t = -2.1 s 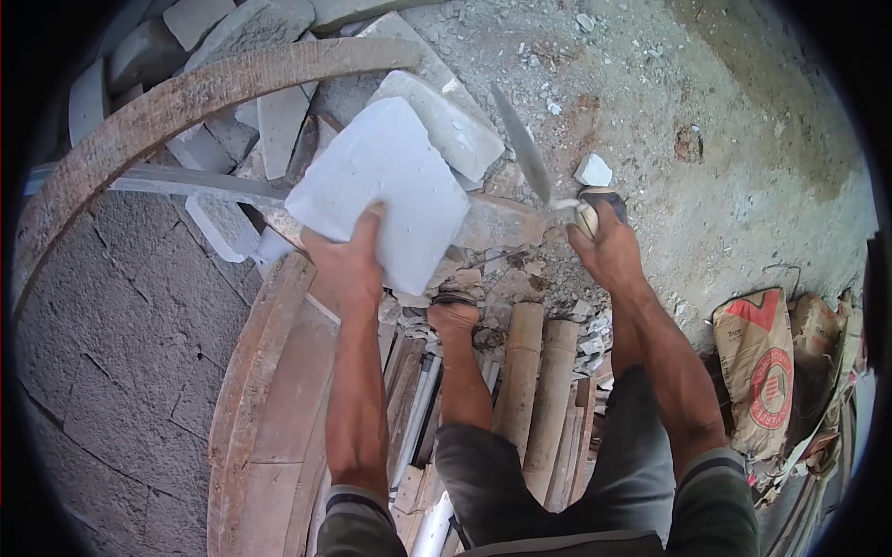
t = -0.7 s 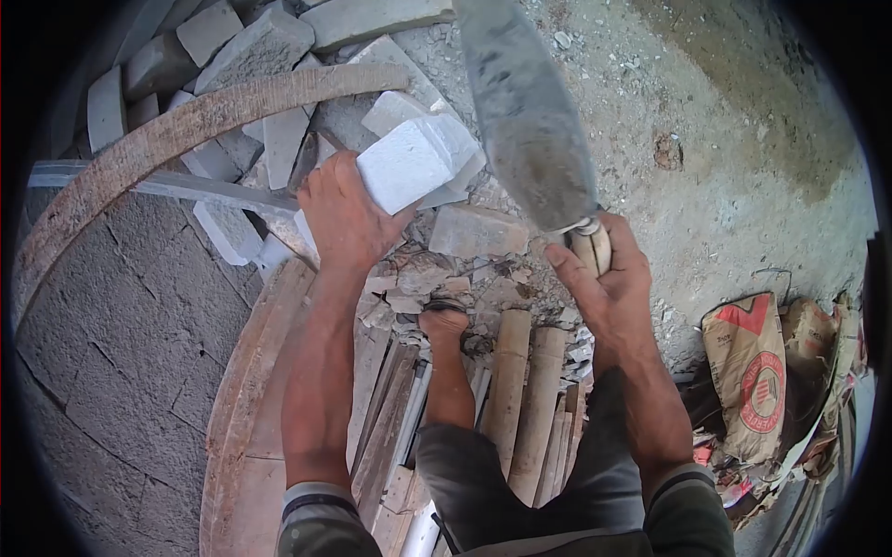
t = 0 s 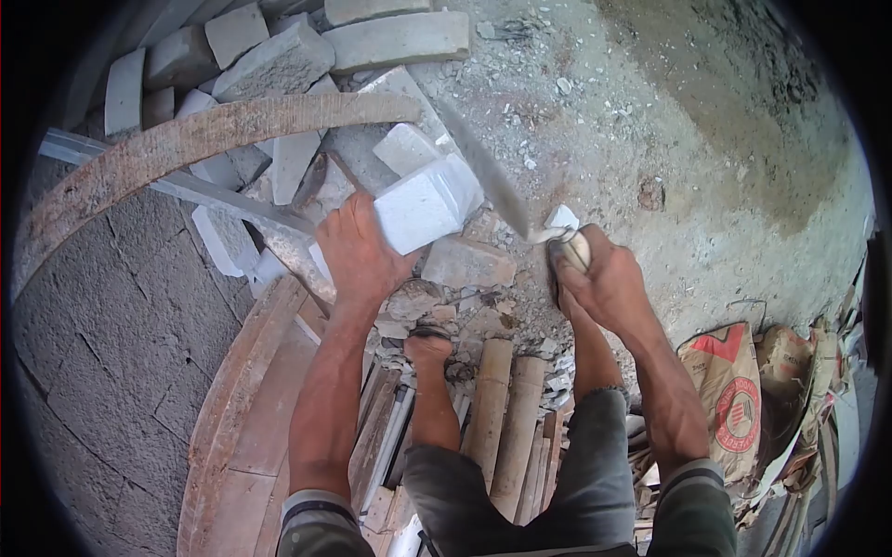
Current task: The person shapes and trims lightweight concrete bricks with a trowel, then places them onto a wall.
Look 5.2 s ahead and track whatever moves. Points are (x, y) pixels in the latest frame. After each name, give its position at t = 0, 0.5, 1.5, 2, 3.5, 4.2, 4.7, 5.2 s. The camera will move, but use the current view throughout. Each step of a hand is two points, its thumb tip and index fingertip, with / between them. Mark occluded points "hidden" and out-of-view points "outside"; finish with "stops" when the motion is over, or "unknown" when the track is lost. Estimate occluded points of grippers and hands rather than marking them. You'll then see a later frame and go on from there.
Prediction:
white lightweight concrete brick: (411, 216) (410, 219) (414, 230) (414, 233) (410, 214) (416, 219) (425, 232) (427, 241)
steel trowel with wooden handle: (491, 178) (598, 165) (516, 169) (529, 133) (473, 186) (486, 181) (571, 164) (494, 212)
left hand: (415, 241)/(374, 199) (422, 240)/(373, 201) (432, 259)/(389, 228) (429, 260)/(391, 230) (411, 235)/(378, 186) (414, 240)/(379, 195) (423, 276)/(408, 241) (429, 277)/(415, 251)
right hand: (558, 269)/(575, 254) (546, 265)/(562, 248) (557, 259)/(577, 247) (559, 250)/(576, 237) (538, 261)/(555, 247) (538, 255)/(554, 244) (562, 265)/(576, 262) (549, 273)/(567, 265)

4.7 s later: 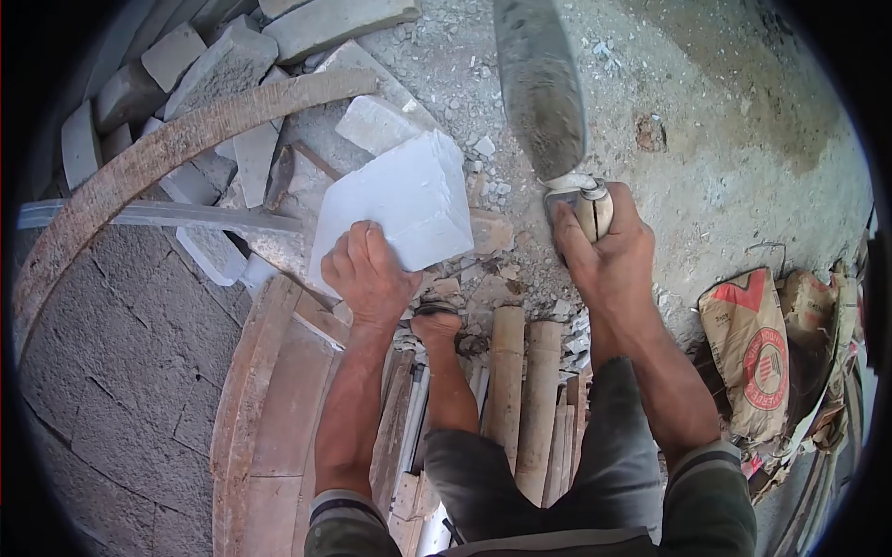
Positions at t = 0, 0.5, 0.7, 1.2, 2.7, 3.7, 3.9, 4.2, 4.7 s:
white lightweight concrete brick: (394, 209) (398, 218) (401, 213) (403, 216) (368, 170) (374, 160) stops
steel trowel with wooden handle: (544, 104) (465, 174) (531, 107) (462, 113) (456, 134) (454, 134) (476, 106) (476, 116) (450, 134)
left hand: (403, 256)/(373, 222) (410, 256)/(382, 232) (413, 258)/(386, 235) (420, 255)/(397, 241) (367, 209)/(324, 155) (375, 201)/(331, 139) (373, 201)/(329, 139) (371, 196)/(331, 140) (374, 200)/(336, 142)
right hand: (552, 224)/(568, 217) (538, 234)/(560, 222) (535, 220)/(555, 213) (538, 209)/(558, 203) (524, 214)/(536, 204) (522, 210)/(537, 195) (532, 207)/(548, 194) (533, 211)/(549, 198) (523, 194)/(540, 181)

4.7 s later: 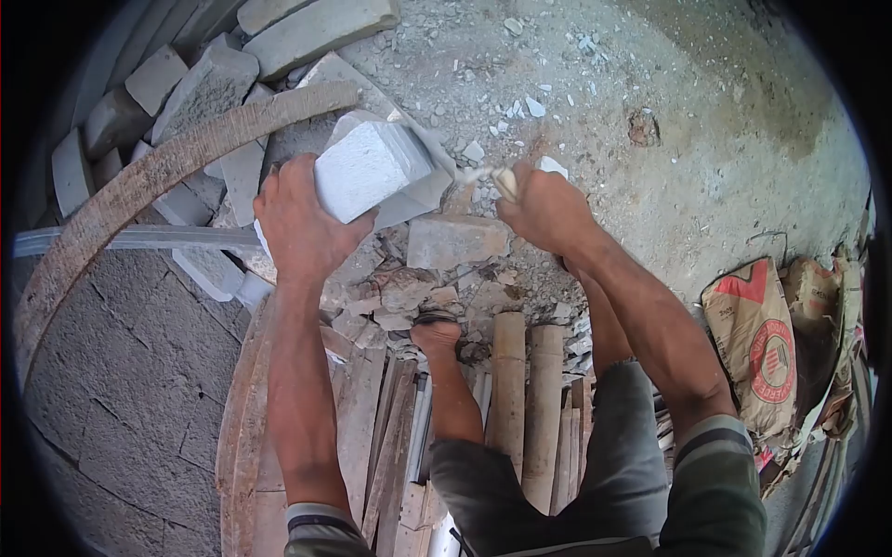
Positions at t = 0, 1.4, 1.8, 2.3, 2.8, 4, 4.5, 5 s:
white lightweight concrete brick: (362, 175) (373, 179) (369, 176) (362, 157) (364, 151) (371, 150) (378, 196) (378, 198)
steel trowel with wooden handle: (432, 142) (443, 150) (463, 121) (504, 112) (527, 122) (525, 112) (457, 173) (471, 125)
left hand: (359, 215)/(316, 159) (363, 214)/(323, 160) (365, 213)/(325, 158) (346, 172)/(313, 121) (353, 162)/(321, 101) (354, 163)/(326, 101) (364, 227)/(338, 168) (366, 232)/(335, 177)
right hand: (511, 199)/(528, 185) (520, 204)/(540, 193) (527, 211)/(543, 201) (527, 205)/(543, 193) (524, 204)/(531, 192) (530, 203)/(546, 197) (517, 216)/(530, 207) (506, 230)/(524, 221)

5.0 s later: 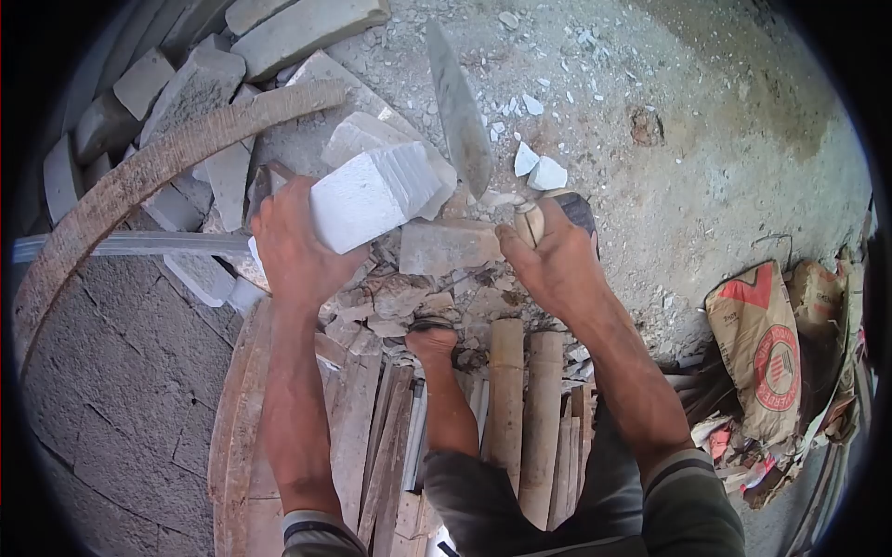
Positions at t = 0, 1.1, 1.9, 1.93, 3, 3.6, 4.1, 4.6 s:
white lightweight concrete brick: (362, 202) (352, 244) outside outside outside outside outside outside
steel trowel with wooden handle: (461, 123) (549, 172) hidden hidden hidden hidden hidden hidden
left hand: (351, 239)/(315, 181) (379, 274)/(322, 248) outside outside outside outside outside outside
right hand: (499, 235)/(520, 226) (563, 297)/(583, 285) outside outside outside unknown

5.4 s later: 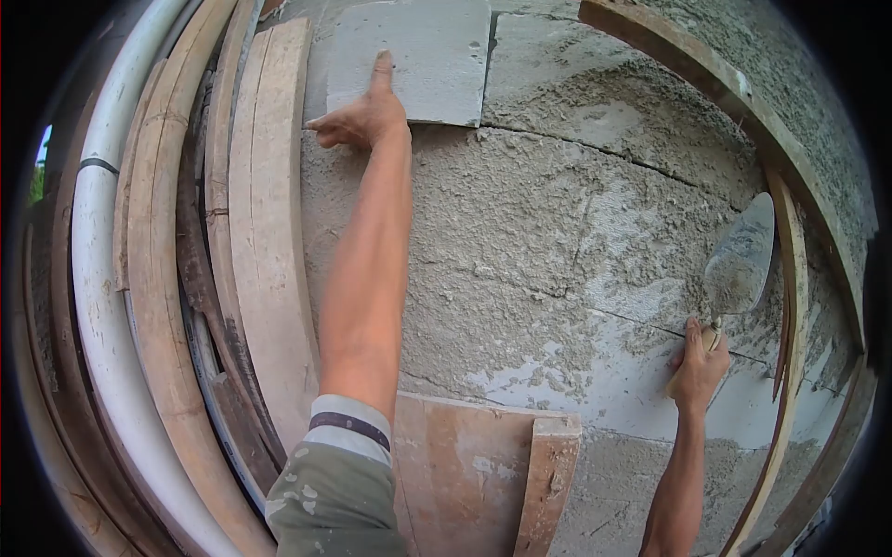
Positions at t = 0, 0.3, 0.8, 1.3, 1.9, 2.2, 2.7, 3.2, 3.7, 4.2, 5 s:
white lightweight concrete brick: (410, 58) (411, 56) (398, 35) (408, 62) (408, 64) (417, 58) (417, 65) (426, 65) (420, 59) (416, 60) (380, 82)
steel trowel with wooden handle: (740, 265) (741, 265) (740, 266) (741, 271) (740, 271) (739, 270) (740, 271) (731, 266) (720, 267) (716, 260) (709, 254)
left hand: (388, 56)/(313, 122) (378, 53)/(319, 100) (365, 8)/outside (381, 21)/(351, 2) (362, 8)/(348, 39) (374, 4)/(362, 24) (379, 11)/(363, 33) (448, 25)/(350, 15) (456, 47)/(361, 23) (422, 35)/(346, 41) (361, 86)/(325, 60)

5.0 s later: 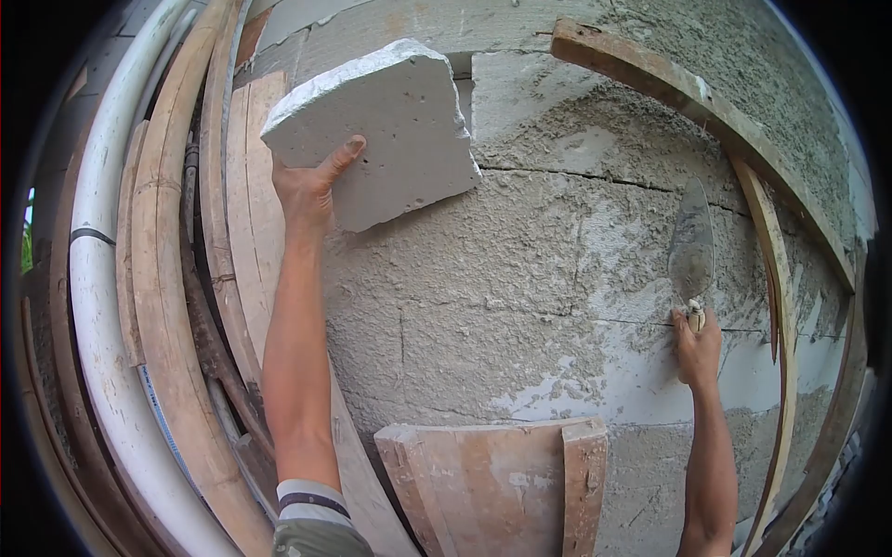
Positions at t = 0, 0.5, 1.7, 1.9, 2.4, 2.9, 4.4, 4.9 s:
white lightweight concrete brick: (379, 139) (424, 439) outside outside outside outside outside outside
steel trowel with wooden handle: (691, 248) (636, 512) hidden hidden hidden hidden hidden hidden
left hand: (365, 146)/(319, 119) (406, 451)/(383, 422) outside outside outside outside outside outside
right hand: (679, 309)/(691, 320) outside unknown

